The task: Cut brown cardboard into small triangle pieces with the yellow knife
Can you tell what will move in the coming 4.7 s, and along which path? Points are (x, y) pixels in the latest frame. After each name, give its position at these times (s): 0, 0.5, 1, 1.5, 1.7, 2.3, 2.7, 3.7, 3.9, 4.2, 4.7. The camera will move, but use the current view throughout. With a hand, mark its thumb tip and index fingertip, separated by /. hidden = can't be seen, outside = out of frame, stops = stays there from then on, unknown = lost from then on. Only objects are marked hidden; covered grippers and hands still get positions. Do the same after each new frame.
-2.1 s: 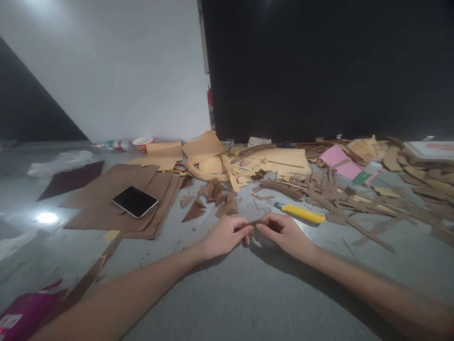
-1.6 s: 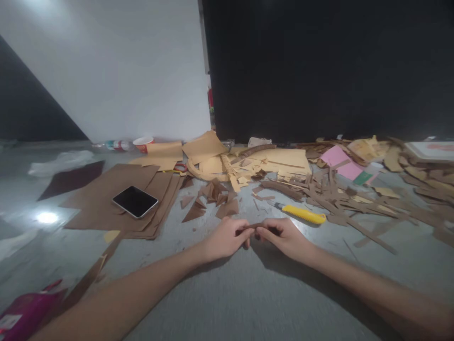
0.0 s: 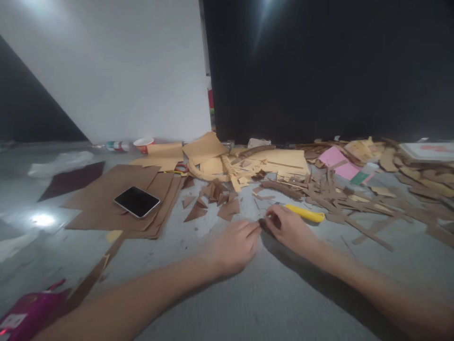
yellow utility knife: (302, 212) (292, 211) (278, 232) (279, 236) (278, 235) (278, 236) (279, 238) (289, 209) (293, 209) (296, 213) (296, 213)
small brown cardboard piece: (261, 223) (257, 222) (254, 220) (255, 222) (255, 221) (255, 221) (255, 222) (252, 228) (253, 227) (252, 220) (254, 228)
left hand: (258, 243)/(266, 231) (256, 242)/(264, 227) (255, 239)/(262, 229) (256, 240)/(260, 231) (256, 239)/(261, 231) (256, 240)/(260, 232) (257, 241)/(259, 233) (257, 234)/(255, 227) (257, 230)/(255, 232) (254, 221)/(252, 226) (254, 223)/(253, 229)
right hand: (268, 217)/(268, 220) (304, 219)/(297, 211) (287, 245)/(274, 226) (288, 251)/(273, 229) (287, 251)/(273, 228) (284, 253)/(270, 231) (284, 248)/(270, 229) (296, 218)/(286, 205) (284, 221)/(277, 209) (255, 226)/(256, 227) (259, 217)/(261, 225)

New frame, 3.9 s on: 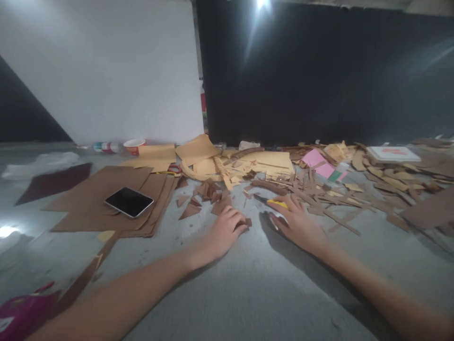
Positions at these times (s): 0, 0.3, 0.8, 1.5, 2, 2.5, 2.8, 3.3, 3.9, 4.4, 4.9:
left hand: (248, 225)/(247, 227) (245, 217)/(243, 222) (246, 218)/(244, 224) (245, 218)/(243, 224) (244, 216)/(242, 222) (243, 214)/(242, 220) (243, 215)/(241, 222) (244, 214)/(241, 221) (248, 221)/(242, 229) (247, 223)/(239, 232) (247, 227)/(237, 233)
right hand: (272, 216)/(266, 206) (246, 221)/(247, 222) (250, 212)/(251, 221) (250, 214)/(254, 223) (250, 215)/(253, 223) (253, 211)/(249, 213) (250, 218)/(250, 223) (251, 219)/(250, 225) (251, 223)/(252, 228) (252, 226)/(254, 232) (253, 227)/(256, 235)

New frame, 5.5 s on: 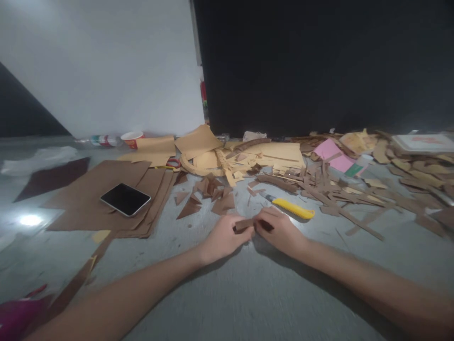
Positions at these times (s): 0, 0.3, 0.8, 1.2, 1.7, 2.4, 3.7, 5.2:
left hand: (251, 230)/(246, 240) (252, 225)/(248, 238) (250, 226)/(247, 237) (250, 227)/(246, 238) (250, 232)/(239, 237) (254, 228)/(249, 240) (250, 214)/(251, 231) (254, 222)/(252, 237)
right hand: (257, 221)/(254, 227) (255, 220)/(252, 225) (255, 224)/(253, 228) (255, 226)/(254, 229) (258, 229)/(258, 237) (257, 220)/(256, 225) (254, 231)/(247, 230) (254, 219)/(255, 226)

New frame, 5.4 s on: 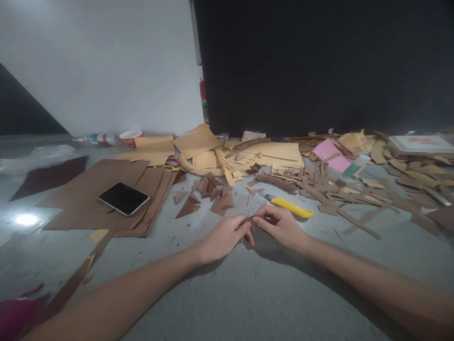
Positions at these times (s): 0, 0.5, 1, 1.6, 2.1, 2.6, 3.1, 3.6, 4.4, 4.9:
small brown cardboard piece: (249, 220) (247, 218) (248, 218) (248, 218) (251, 219) (253, 211) stops
left hand: (253, 222)/(250, 238) (250, 220)/(247, 234) (253, 221)/(249, 235) (252, 221)/(248, 237) (251, 222)/(246, 236) (245, 221)/(248, 218) (249, 234)/(257, 222) (245, 233)/(254, 220) stops
right hand: (253, 218)/(255, 226) (254, 216)/(259, 224) (254, 216)/(257, 223) (254, 217)/(256, 224) (251, 222)/(258, 230) (257, 211)/(262, 218) (256, 213)/(256, 211) (256, 213)/(251, 209) (257, 212)/(251, 213) (258, 212)/(252, 213)

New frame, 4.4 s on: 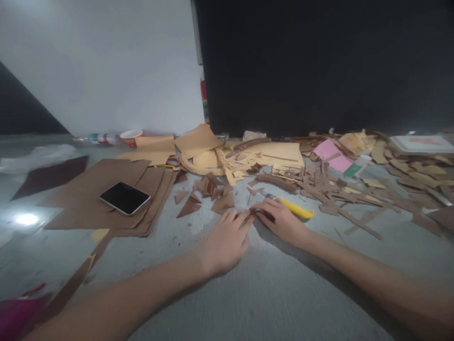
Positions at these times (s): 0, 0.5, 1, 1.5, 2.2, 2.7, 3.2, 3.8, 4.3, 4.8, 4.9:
right hand: (257, 212)/(251, 212) (259, 212)/(253, 213) (260, 213)/(252, 215) (264, 215)/(251, 216) (262, 219)/(254, 221) (262, 221)/(254, 223) (263, 218)/(255, 219) (262, 217)/(253, 218) (255, 225)/(252, 219) (256, 218)/(252, 220) (256, 218)/(253, 220)

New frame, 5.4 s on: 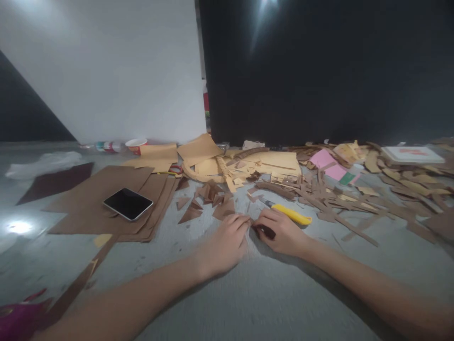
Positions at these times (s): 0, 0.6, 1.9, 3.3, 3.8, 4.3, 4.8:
right hand: (259, 229)/(254, 230) (258, 220)/(260, 225) (259, 224)/(263, 235) (258, 224)/(266, 236) (256, 218)/(263, 228) (258, 208)/(261, 217) (256, 210)/(261, 220)

